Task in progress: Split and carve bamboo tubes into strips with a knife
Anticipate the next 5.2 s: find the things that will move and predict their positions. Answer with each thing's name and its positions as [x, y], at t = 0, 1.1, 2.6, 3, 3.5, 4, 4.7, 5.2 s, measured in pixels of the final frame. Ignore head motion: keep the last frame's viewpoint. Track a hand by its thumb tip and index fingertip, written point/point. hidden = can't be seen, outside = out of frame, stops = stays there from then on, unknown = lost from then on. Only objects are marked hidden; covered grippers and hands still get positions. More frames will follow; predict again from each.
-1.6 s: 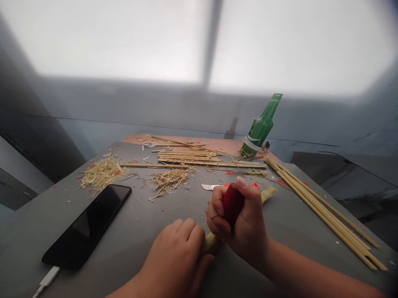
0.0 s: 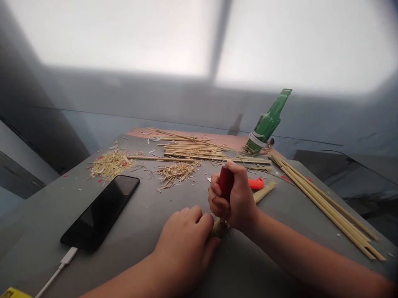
dark red-handled carving knife: [225, 187] [219, 185] [237, 192] [270, 219] [296, 223] [272, 218] [270, 220] [275, 221]
right hand: [222, 162]/[219, 195] [217, 158]/[216, 184] [239, 163]/[231, 197] [302, 200]/[265, 225] [331, 206]/[295, 236] [298, 198]/[268, 229] [294, 198]/[267, 229] [303, 200]/[271, 232]

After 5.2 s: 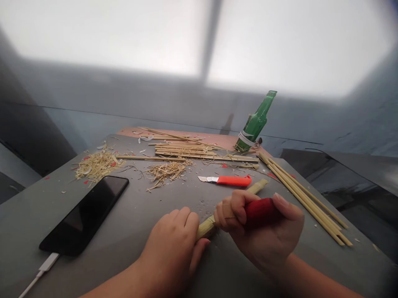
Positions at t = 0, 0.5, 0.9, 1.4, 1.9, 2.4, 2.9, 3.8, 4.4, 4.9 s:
dark red-handled carving knife: [254, 214] [250, 214] [243, 209] [230, 201] [253, 242] [255, 252] [255, 257] [251, 208] stops
right hand: [278, 193]/[251, 224] [275, 192]/[248, 223] [258, 185]/[238, 215] [236, 175]/[223, 208] [296, 241]/[246, 246] [301, 259]/[243, 262] [299, 260]/[245, 261] [269, 185]/[253, 206] [264, 185]/[258, 206] [264, 184]/[257, 207]

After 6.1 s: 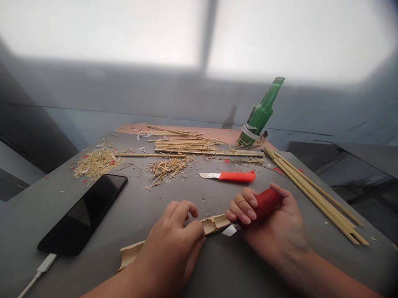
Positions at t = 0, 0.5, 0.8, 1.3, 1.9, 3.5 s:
dark red-handled carving knife: [257, 209] [272, 225] [270, 231] [269, 231] [264, 247] [246, 267]
left hand: [196, 232]/[199, 241] [200, 235]/[205, 242] [197, 237]/[200, 232] [197, 236]/[198, 236] [197, 235]/[199, 233] [187, 223]/[186, 225]
right hand: [266, 182]/[263, 205] [303, 205]/[272, 237] [311, 214]/[270, 242] [308, 211]/[264, 234] [302, 248]/[258, 260] [239, 280]/[217, 266]

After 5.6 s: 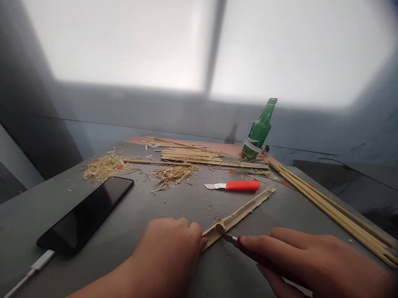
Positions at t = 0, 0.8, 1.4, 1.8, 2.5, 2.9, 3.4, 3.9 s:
dark red-handled carving knife: hidden [255, 250] hidden hidden hidden hidden [243, 252] [245, 241]

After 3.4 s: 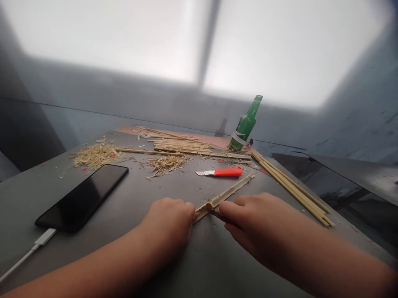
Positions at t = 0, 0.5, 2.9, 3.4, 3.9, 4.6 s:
dark red-handled carving knife: [226, 219] [228, 210] hidden [227, 214] [228, 205] [229, 189]
right hand: [234, 225]/[225, 235] [232, 211]/[227, 220] unknown

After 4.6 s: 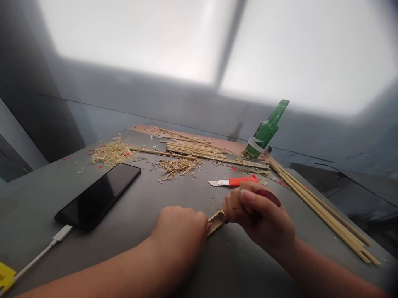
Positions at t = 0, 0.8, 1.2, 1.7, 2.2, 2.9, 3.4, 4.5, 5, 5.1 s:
dark red-handled carving knife: [253, 210] [260, 204] [258, 203] [251, 198] [232, 180] [283, 243] [252, 194] [277, 211] [274, 212] [273, 212]
left hand: [202, 224]/[196, 236] [189, 227]/[193, 239] [189, 228]/[193, 238] [192, 224]/[192, 237] [191, 226]/[196, 234] [204, 224]/[197, 236] [202, 223]/[194, 234] [193, 226]/[196, 237] stops
right hand: [240, 192]/[255, 217] [239, 195]/[255, 214] [237, 194]/[254, 211] [229, 193]/[246, 208] [215, 178]/[231, 185] [266, 239]/[281, 253] [235, 200]/[246, 208] [267, 210]/[281, 225] [257, 217]/[274, 228] [256, 217]/[272, 227]

